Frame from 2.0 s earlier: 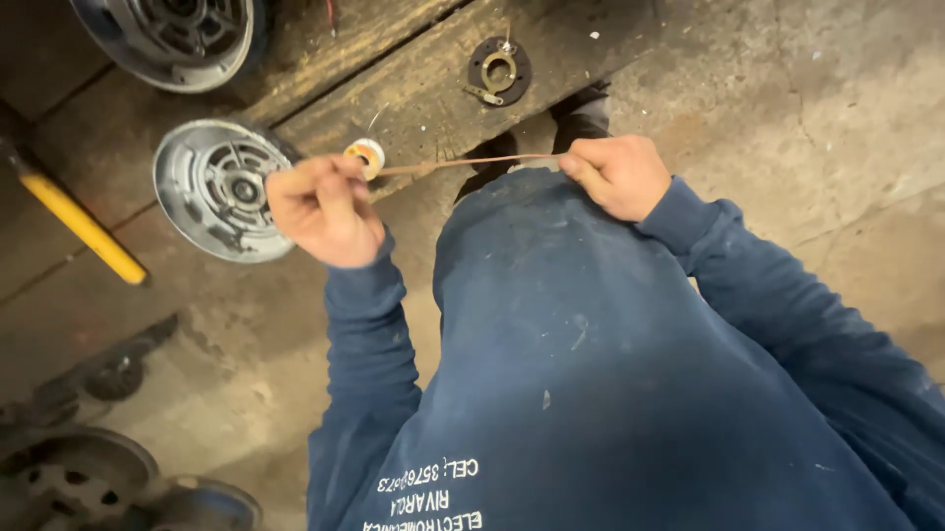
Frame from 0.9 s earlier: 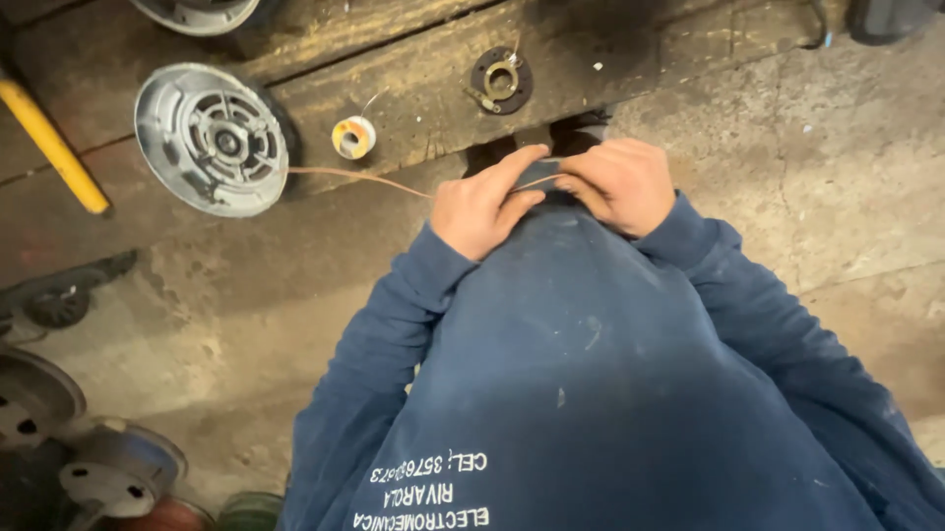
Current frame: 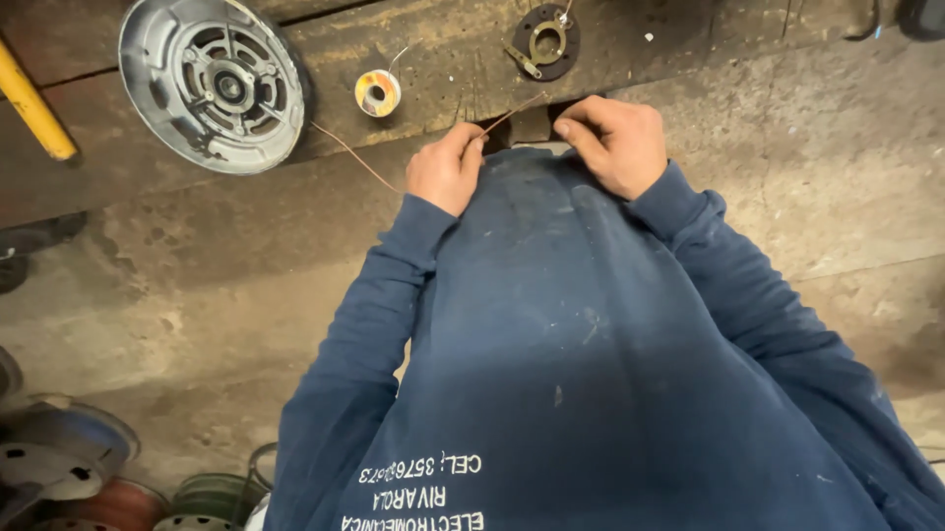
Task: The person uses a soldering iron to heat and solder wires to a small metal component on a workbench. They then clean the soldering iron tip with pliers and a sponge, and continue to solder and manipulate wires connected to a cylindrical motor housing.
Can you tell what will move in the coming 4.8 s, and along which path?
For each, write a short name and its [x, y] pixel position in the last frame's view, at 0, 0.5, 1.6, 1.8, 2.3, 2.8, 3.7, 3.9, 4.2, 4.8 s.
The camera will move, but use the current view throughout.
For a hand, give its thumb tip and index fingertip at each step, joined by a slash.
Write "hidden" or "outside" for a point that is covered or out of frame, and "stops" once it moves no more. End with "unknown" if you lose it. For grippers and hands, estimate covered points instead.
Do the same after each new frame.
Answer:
pinkish-brown insulated wire: [381, 178] [370, 178] [520, 170] [511, 183] [501, 142] [441, 60] [415, 44] [419, 45] [428, 53] [409, 52]
left hand: [482, 147]/[484, 142] [509, 160]/[511, 150] [485, 159]/[485, 157] [475, 162]/[481, 176] [454, 138]/[454, 134] [335, 37]/[337, 38] [332, 36]/[331, 35] [332, 34]/[330, 22] [377, 26]/[362, 7] [369, 3]/outside
right hand: [561, 127]/[566, 118] [511, 181]/[500, 134] [551, 189]/[553, 172] [541, 198]/[541, 181] [545, 162]/[541, 144] [474, 92]/[470, 79] [449, 72]/[431, 56] [457, 77]/[440, 61] [455, 76]/[449, 69] [435, 73]/[427, 67]

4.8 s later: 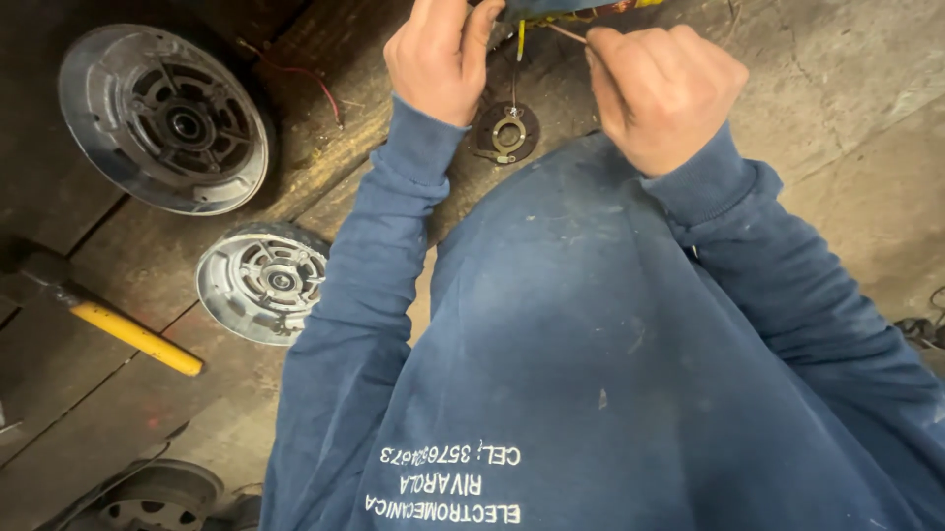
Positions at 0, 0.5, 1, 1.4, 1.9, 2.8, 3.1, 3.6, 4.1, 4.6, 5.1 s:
pinkish-brown insulated wire: [570, 34] [579, 26] [740, 38] [668, 45] [595, 53] [567, 107] [557, 74] [663, 128] [672, 139] [677, 140] [689, 142]
left hand: [495, 1]/outside [497, 3]/[471, 3] [516, 5]/outside [509, 5]/outside [518, 10]/[500, 21] [539, 89]/[532, 80] [530, 47]/[516, 55] [505, 52]/[508, 9] outside outside outside
right hand: [599, 49]/[596, 43] [605, 49]/[604, 43] [597, 49]/[594, 39] [587, 43]/[585, 37] [611, 79]/[615, 66] [590, 131]/[587, 120] [568, 105]/[555, 91] [577, 63]/[560, 63] [600, 53]/[582, 54] [610, 42]/[583, 42] [599, 33]/[582, 30]

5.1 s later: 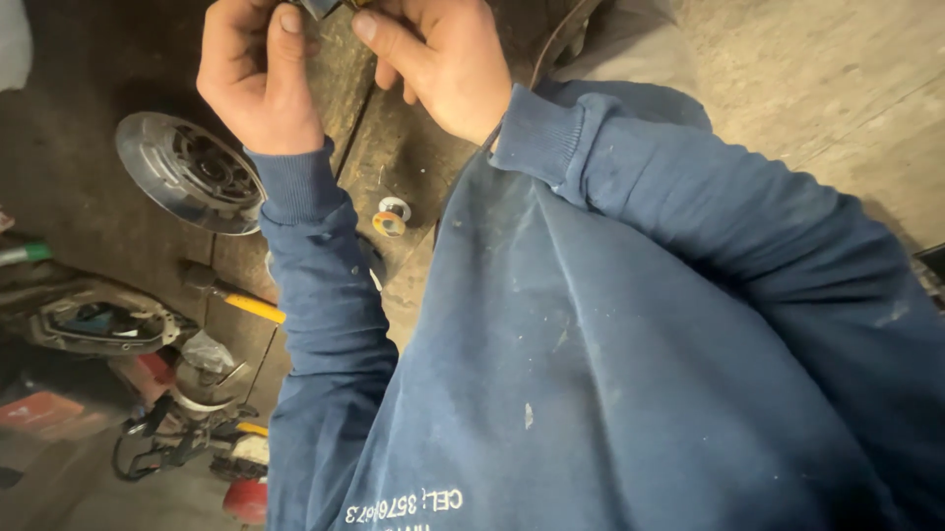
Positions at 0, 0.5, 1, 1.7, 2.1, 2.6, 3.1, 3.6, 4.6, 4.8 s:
pinkish-brown insulated wire: [548, 46] [374, 44] [365, 23] [369, 60] [367, 64] [366, 46] [371, 47] [362, 41] [400, 85] [410, 79]
left hand: [284, 8]/outside [247, 35]/[251, 36] [293, 51]/[286, 38] [304, 5]/[349, 3] outside [322, 3]/outside outside outside [363, 86]/[340, 49] [383, 93]/[369, 65]
right hand: [359, 21]/[357, 20] [396, 67]/[387, 54] [416, 59]/[398, 45] [388, 96]/[363, 66] [380, 96]/[359, 65] [377, 76]/[349, 41] [382, 72]/[354, 35] [380, 67]/[352, 28] [444, 84]/[439, 93] [449, 86]/[445, 98]

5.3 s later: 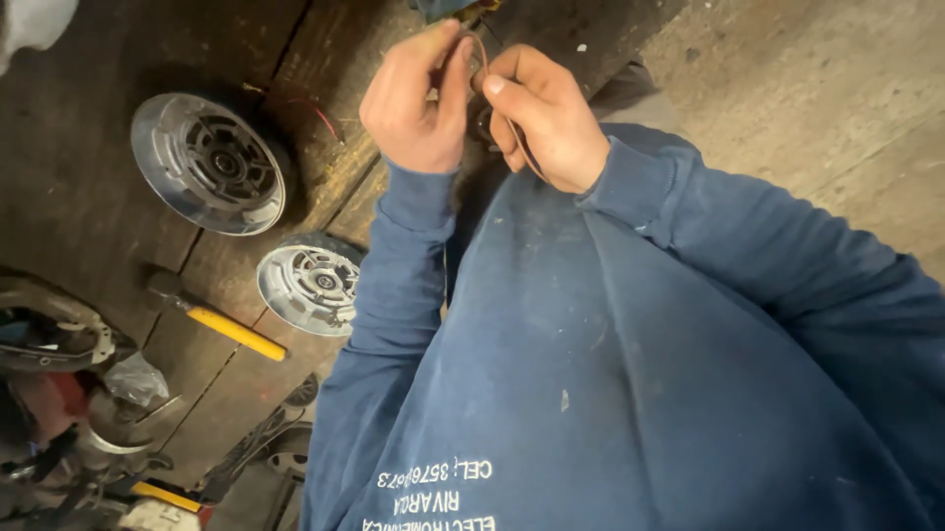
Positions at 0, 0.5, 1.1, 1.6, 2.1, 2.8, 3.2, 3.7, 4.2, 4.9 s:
pinkish-brown insulated wire: [495, 96] [506, 112] [509, 133] [529, 83] [552, 25] [519, 55] [525, 51] [521, 74] [519, 73] outside
left hand: [467, 45]/[449, 26] [463, 4]/outside outside outside outside [282, 63]/[279, 45] [258, 70]/[264, 38] [333, 66]/[299, 4] [352, 41]/[339, 17] [384, 73]/[352, 35]
right hand: [492, 82]/[487, 91] [509, 55]/[488, 63] [504, 56]/[479, 63] [518, 27]/[499, 36] [587, 47]/[588, 41] [588, 35]/[610, 16] unknown

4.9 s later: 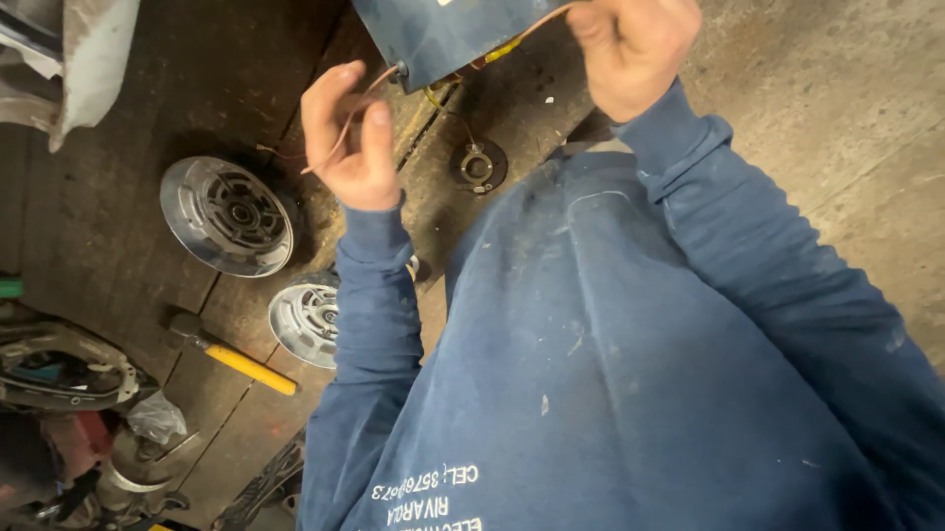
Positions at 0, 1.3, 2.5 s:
pinkish-brown insulated wire: [524, 32] [330, 76] [507, 32]
left hand: [374, 107]/[346, 76] [554, 116]/[553, 52] [510, 53]/[505, 58]
right hand: [558, 30]/[583, 27] outside [625, 68]/[615, 57]

